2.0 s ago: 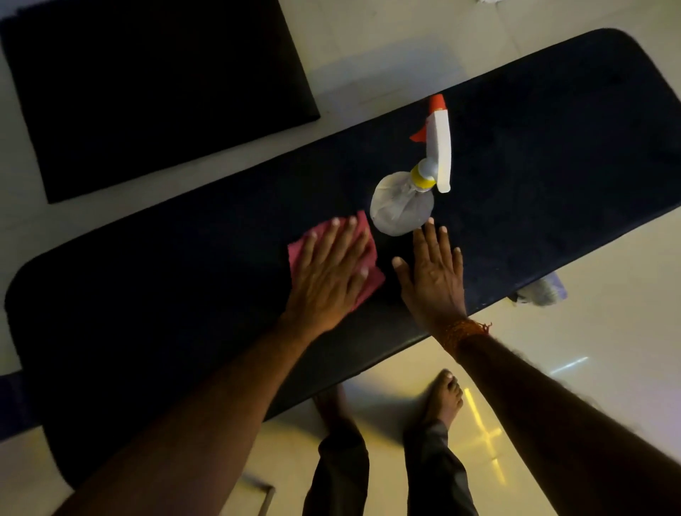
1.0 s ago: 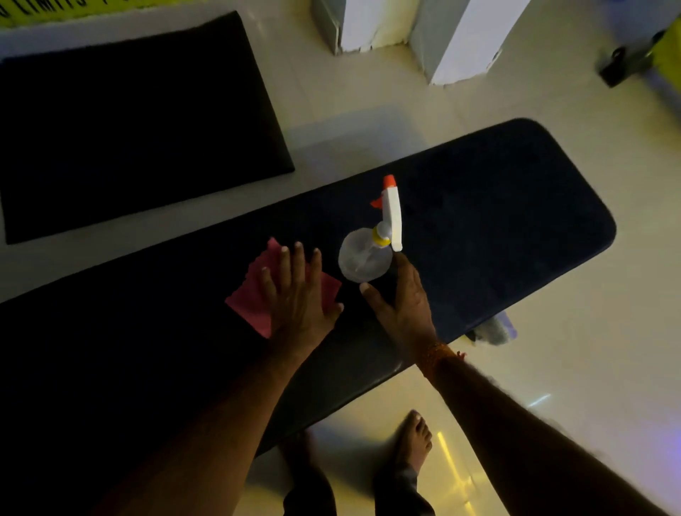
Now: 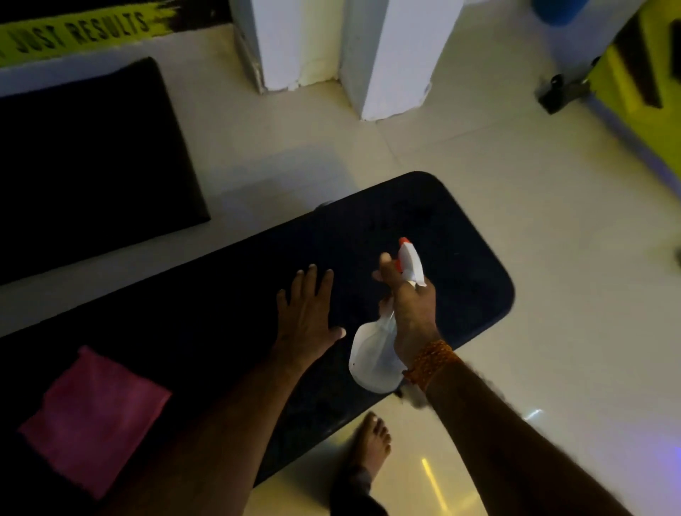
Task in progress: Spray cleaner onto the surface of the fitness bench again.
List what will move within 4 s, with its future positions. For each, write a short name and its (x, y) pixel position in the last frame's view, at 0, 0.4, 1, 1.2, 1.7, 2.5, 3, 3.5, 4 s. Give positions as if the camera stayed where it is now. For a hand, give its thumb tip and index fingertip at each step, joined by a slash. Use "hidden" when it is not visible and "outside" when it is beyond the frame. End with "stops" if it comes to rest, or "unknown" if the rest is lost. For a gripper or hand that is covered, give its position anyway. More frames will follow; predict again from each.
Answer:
spray bottle with red nozzle: (387, 325) (471, 321) (483, 375) (502, 398) (411, 416) (332, 468) outside (335, 491) (229, 410)
left hand: (346, 329)/(327, 266) (402, 323)/(388, 251) (402, 325)/(389, 259) (398, 339)/(384, 279) (320, 373)/(300, 305) (232, 434)/(192, 367) (249, 448)/(214, 397) (233, 471)/(195, 409) (172, 432)/(143, 387)
right hand: (385, 257)/(398, 243) (462, 248)/(459, 257) (480, 301)/(475, 301) (502, 321)/(495, 328) (374, 329)/(379, 321) (266, 390)/(284, 374) (358, 436)/(366, 428) (252, 430)/(263, 404) (176, 339)/(198, 335)

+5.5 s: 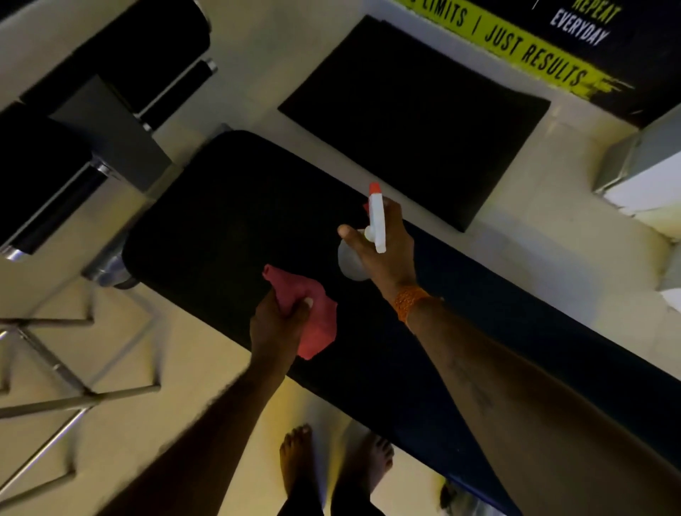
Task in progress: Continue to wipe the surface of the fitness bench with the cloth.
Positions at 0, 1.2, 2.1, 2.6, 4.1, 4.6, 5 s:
pink cloth: (304, 311) (635, 439) outside outside outside (680, 490) outside
spray bottle with red nozzle: (364, 243) (457, 288) hidden hidden hidden hidden hidden
left hand: (309, 300)/(295, 284) (631, 432)/(627, 402) (634, 462)/(659, 384) (641, 464)/(661, 386) (653, 464)/(657, 388) (652, 495)/(660, 424) outside/(670, 455)
right hand: (338, 233)/(368, 205) outside outside outside outside (666, 487)/outside outside

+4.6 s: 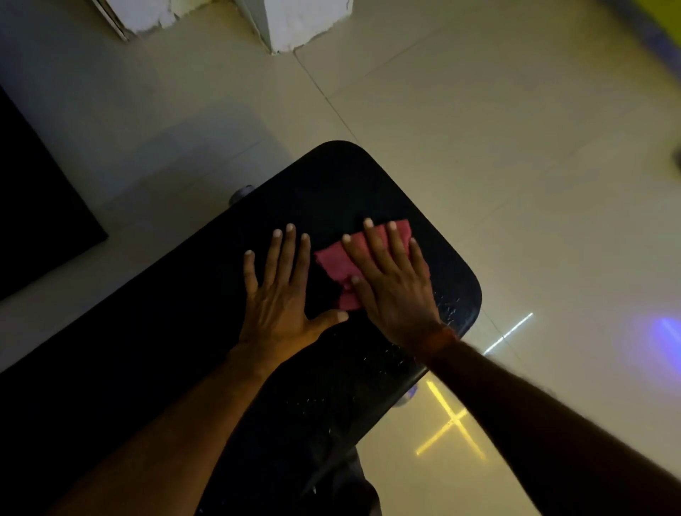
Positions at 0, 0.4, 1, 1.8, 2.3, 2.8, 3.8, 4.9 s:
pink cloth: (367, 261) (396, 273) (416, 287) (427, 277) (414, 307) (432, 317) (292, 262) (238, 266)
left hand: (351, 309)/(304, 237) (383, 328)/(336, 247) (398, 347)/(358, 263) (389, 359)/(348, 272) (392, 369)/(355, 277) (378, 402)/(352, 308) (243, 371)/(189, 293) (232, 371)/(154, 311)
right hand: (358, 276)/(359, 235) (389, 275)/(398, 239) (400, 282)/(434, 246) (401, 271)/(421, 237) (392, 313)/(401, 274) (417, 313)/(437, 281) (268, 254)/(268, 218) (223, 286)/(207, 247)

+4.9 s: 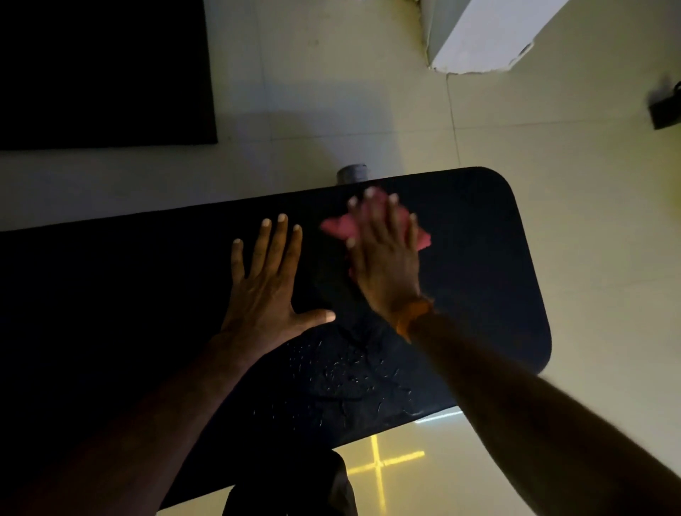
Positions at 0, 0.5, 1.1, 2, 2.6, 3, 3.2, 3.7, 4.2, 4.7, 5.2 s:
pink cloth: (376, 229) (400, 293) (370, 381) (280, 388) (300, 278) (234, 271) (261, 226) (177, 265) (162, 228) (82, 305) (114, 312)
left hand: (337, 312)/(292, 229) (351, 357)/(315, 270) (317, 444)/(298, 342) (240, 434)/(215, 344) (213, 343)/(171, 279) (178, 308)/(154, 261) (151, 306)/(131, 261) (135, 322)/(101, 281) (121, 358)/(61, 321) (112, 386)/(53, 348) (110, 431)/(48, 382)
right hand: (354, 239)/(359, 201) (387, 298)/(387, 260) (353, 387)/(359, 347) (261, 407)/(260, 362) (275, 276)/(287, 239) (212, 288)/(209, 247) (239, 220)/(249, 183) (160, 289)/(141, 252) (136, 227)/(135, 186) (77, 341)/(40, 310) (105, 321)/(72, 288)

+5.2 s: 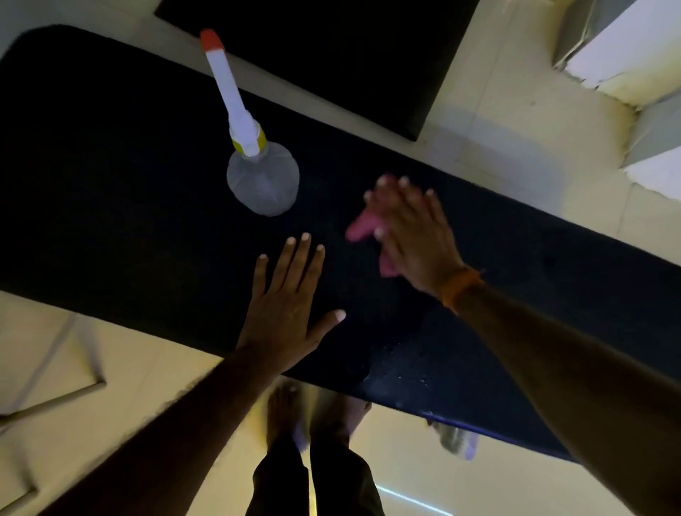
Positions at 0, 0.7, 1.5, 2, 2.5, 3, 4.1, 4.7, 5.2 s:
pink cloth: (389, 223) (384, 287) (359, 355) (431, 365) (427, 346) (498, 321) (516, 379) (388, 308) (341, 231)
left hand: (344, 307)/(315, 247) (329, 357)/(311, 289) (306, 365)/(299, 303) (337, 365)/(336, 305) (391, 368)/(383, 297) (435, 363)/(437, 297) (422, 392)/(424, 323) (330, 348)/(315, 282) (307, 310)/(274, 256)
right hand: (381, 226)/(372, 191) (374, 288)/(376, 250) (331, 367)/(343, 329) (417, 364)/(440, 332) (402, 354)/(416, 313) (491, 326)/(510, 290) (500, 383)/(525, 356) (385, 307)/(387, 269) (329, 242)/(326, 204)

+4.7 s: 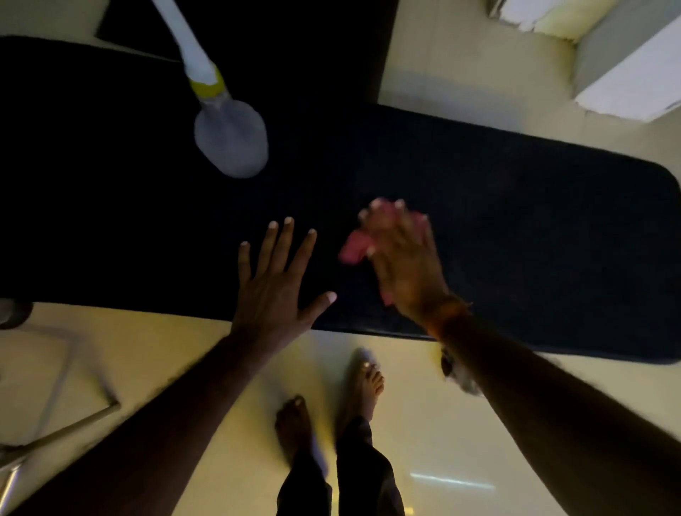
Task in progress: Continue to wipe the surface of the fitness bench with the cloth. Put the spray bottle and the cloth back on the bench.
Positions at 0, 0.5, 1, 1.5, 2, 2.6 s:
pink cloth: (381, 245) (322, 180) (317, 231) (339, 173) outside hidden
spray bottle with red nozzle: (221, 117) (221, 117) (221, 117) (221, 127) outside hidden
left hand: (333, 290)/(306, 233) (303, 253)/(262, 213) (269, 189)/(194, 152) (230, 92)/(219, 105) unknown
right hand: (378, 243)/(372, 209) (312, 194)/(302, 158) (314, 229)/(309, 206) (341, 161)/(338, 139) outside unknown

